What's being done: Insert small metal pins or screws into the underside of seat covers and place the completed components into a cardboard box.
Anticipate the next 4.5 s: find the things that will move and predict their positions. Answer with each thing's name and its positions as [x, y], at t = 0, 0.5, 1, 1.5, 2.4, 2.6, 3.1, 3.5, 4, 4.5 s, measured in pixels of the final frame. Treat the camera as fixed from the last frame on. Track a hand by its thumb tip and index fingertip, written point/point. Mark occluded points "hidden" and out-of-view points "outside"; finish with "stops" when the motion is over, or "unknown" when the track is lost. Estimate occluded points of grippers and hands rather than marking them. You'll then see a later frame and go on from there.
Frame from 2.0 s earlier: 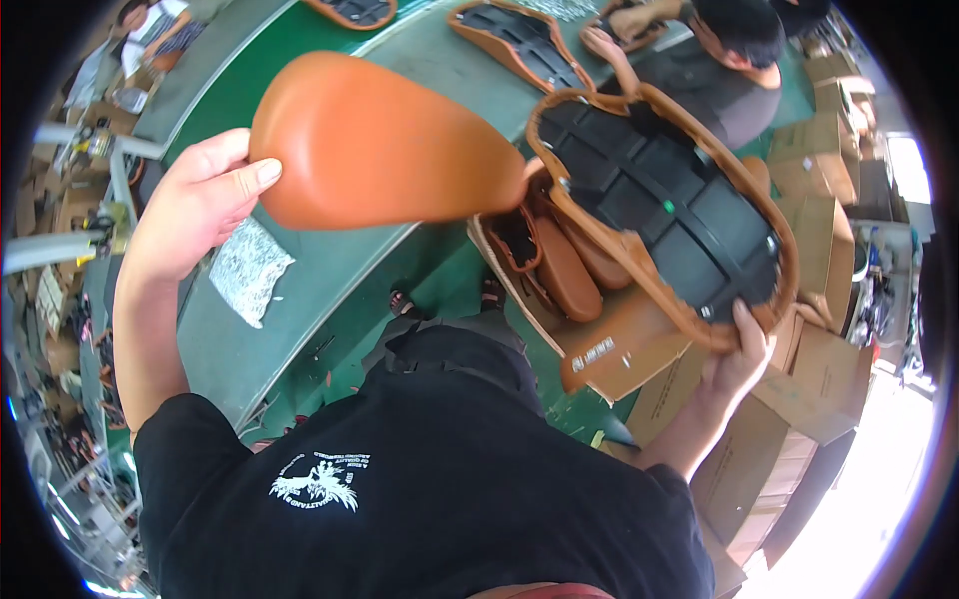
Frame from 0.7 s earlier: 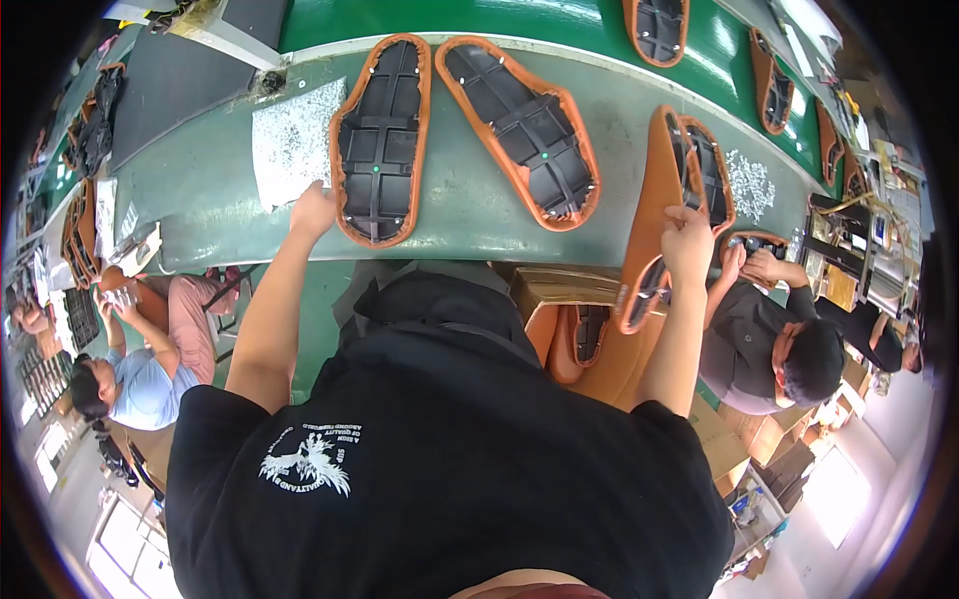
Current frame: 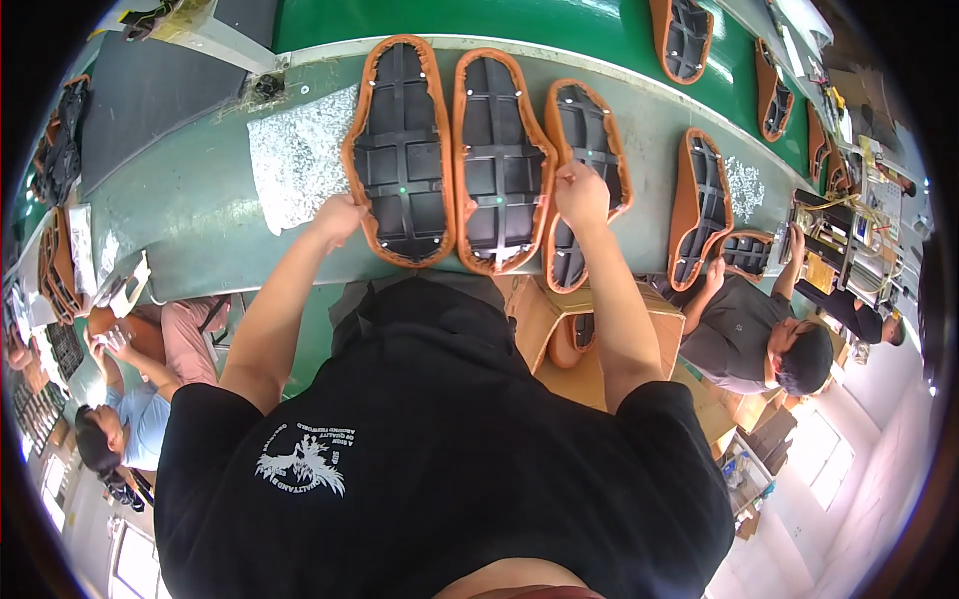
brown seat with black ribbed underside: [587, 177] [590, 142] [600, 131] stops
handful of small silver fasteners: hidden hidden [377, 230] [386, 201] [375, 207] [373, 205] [371, 205] [371, 203] [367, 207] [372, 199]
left hand: [364, 206]/[364, 213] [368, 208]/[356, 211] [385, 200]/[409, 202] [390, 177]/[404, 179] [379, 185]/[396, 179] [376, 184]/[391, 178] [377, 184]/[390, 178] [377, 185]/[388, 178] [373, 177]/[381, 187] [375, 172]/[385, 179]
right hand: [565, 176]/[563, 173] [540, 148]/[549, 134] [390, 252]/[389, 243] [422, 97]/[428, 88] [436, 79]/[432, 77] [430, 76]/[426, 74] [430, 76]/[433, 73] [428, 74]/[443, 72] [429, 77]/[440, 70] [423, 100]/[416, 91]

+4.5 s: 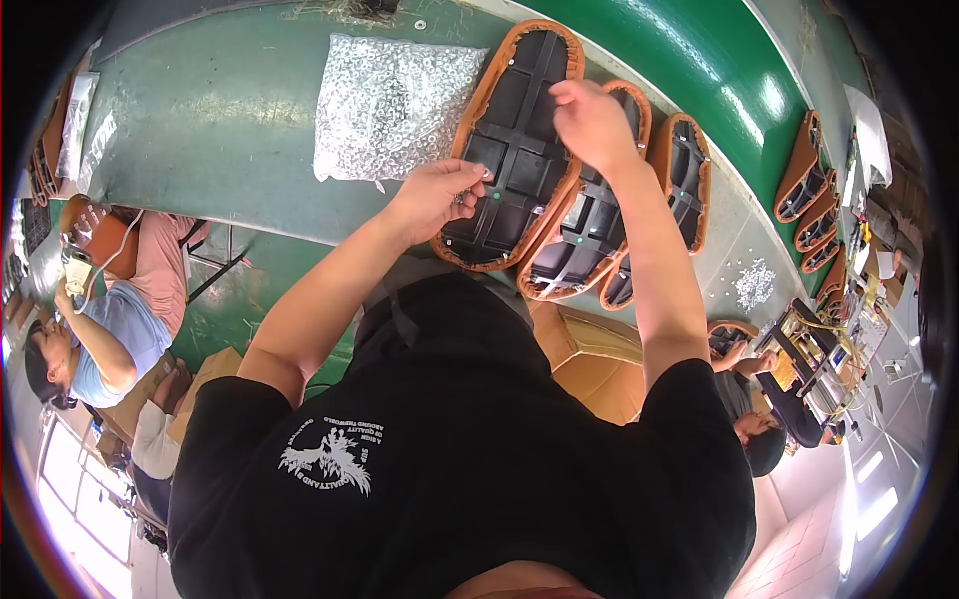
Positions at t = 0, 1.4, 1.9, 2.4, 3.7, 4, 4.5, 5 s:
handful of small silver fasteners: [462, 196] [454, 221] [452, 225] [447, 282] [429, 273] [424, 273] [432, 273] [403, 274]
left hand: [478, 168]/[484, 179] [475, 197]/[487, 199] [466, 202]/[474, 206] [458, 270]/[470, 268] [444, 252]/[450, 257] [438, 249]/[443, 260] [441, 250]/[452, 258] [410, 251]/[422, 260]
right hand: [559, 113]/[554, 97] [506, 68]/[521, 73] [488, 199]/[478, 182] [512, 265]/[513, 259] [500, 252]/[508, 252] [496, 260]/[510, 259] [455, 263]/[454, 255] [452, 252]/[451, 245]

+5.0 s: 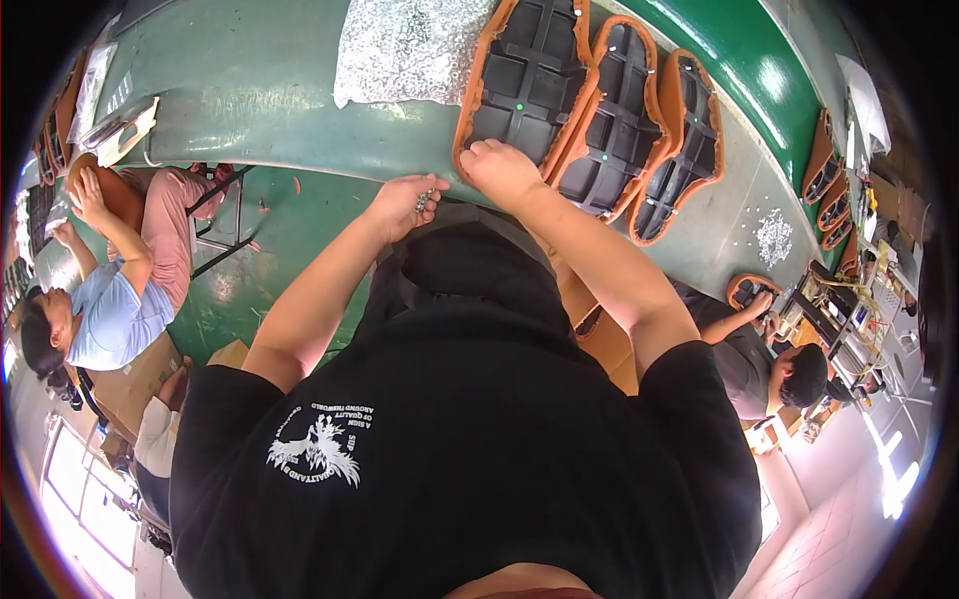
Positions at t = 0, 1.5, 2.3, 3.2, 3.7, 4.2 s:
brown seat with black ribbed underside: [527, 82] [529, 81] [531, 79] [567, 28] outside outside
left hand: [431, 176]/[444, 186] [483, 105]/[456, 100] [483, 107]/[456, 101] [479, 52]/[457, 53] [467, 55]/[459, 64] [495, 115]/[490, 134]
right hand: [475, 173]/[475, 167] [478, 171]/[478, 166] [496, 186]/[495, 162] [494, 141]/[483, 149] outside [655, 146]/[684, 149]

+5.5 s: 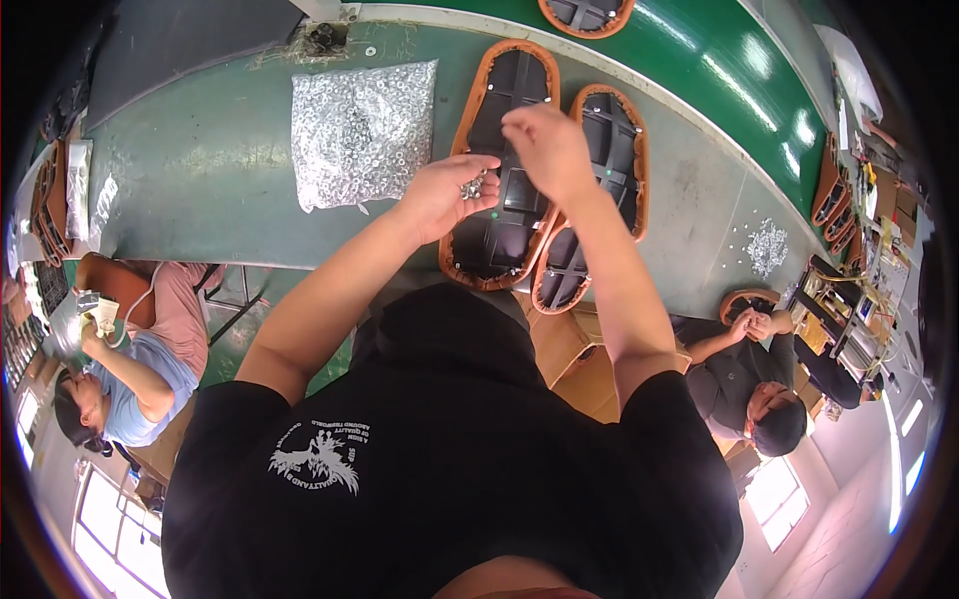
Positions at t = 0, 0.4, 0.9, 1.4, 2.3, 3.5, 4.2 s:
handful of small silver fasteners: [474, 184] [463, 231] [459, 228] [451, 228] [482, 192] [470, 234] [460, 227]
left hand: [477, 163]/[493, 166] [478, 206]/[488, 208] [472, 206]/[486, 207] [474, 200]/[471, 209] [492, 174]/[505, 177] [478, 219]/[489, 219] [477, 200]/[481, 208]
right hand: [507, 135]/[505, 126] [497, 90]/[499, 86] [499, 93]/[491, 88] [489, 87]/[500, 82] [525, 143]/[522, 137] [541, 93]/[553, 102] [543, 141]/[538, 134]

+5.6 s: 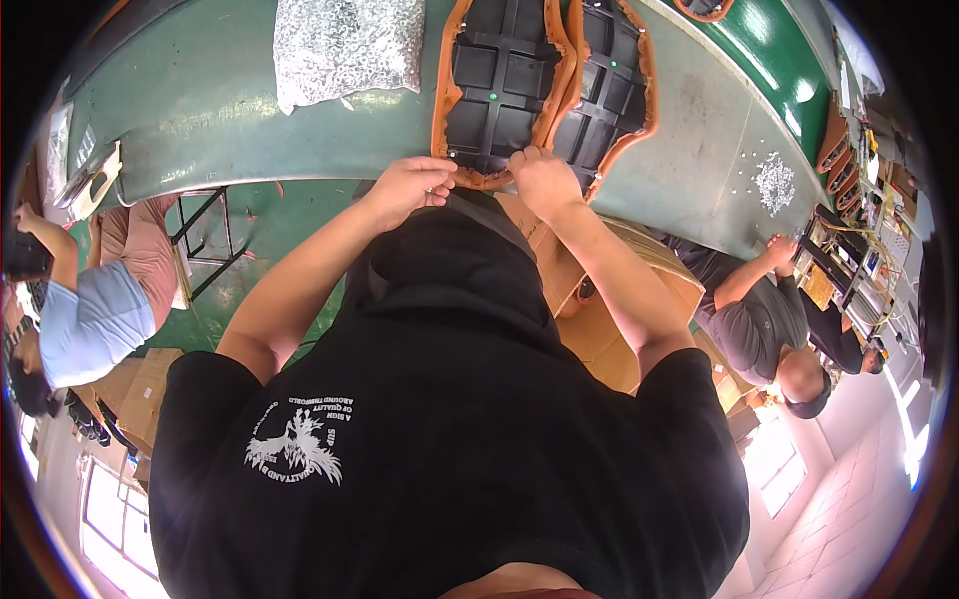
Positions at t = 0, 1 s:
left hand: [446, 169]/[452, 173] [425, 154]/[429, 170]
right hand: [519, 173]/[521, 169] [455, 168]/[460, 165]

